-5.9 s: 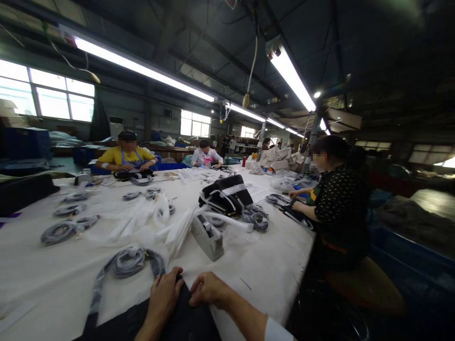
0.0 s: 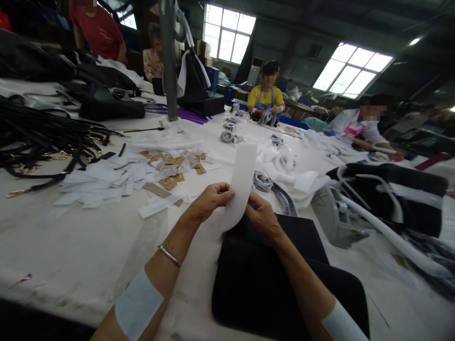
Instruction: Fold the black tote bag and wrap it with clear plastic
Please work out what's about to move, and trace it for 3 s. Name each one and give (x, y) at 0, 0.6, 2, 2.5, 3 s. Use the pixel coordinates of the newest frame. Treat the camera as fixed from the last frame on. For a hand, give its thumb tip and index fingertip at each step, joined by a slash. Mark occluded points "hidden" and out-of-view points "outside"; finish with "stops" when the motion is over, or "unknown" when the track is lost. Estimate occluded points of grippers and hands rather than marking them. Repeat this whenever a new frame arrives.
black tote bag: (281, 284) (276, 270) (295, 240) (304, 248) (274, 254)
white foam strip: (241, 185) (232, 189) (271, 182) (271, 182) hidden
right hand: (239, 202)/(235, 197) (240, 211)/(248, 226) (243, 211)/(243, 200) (242, 205)/(243, 199) (246, 202)/(245, 201)

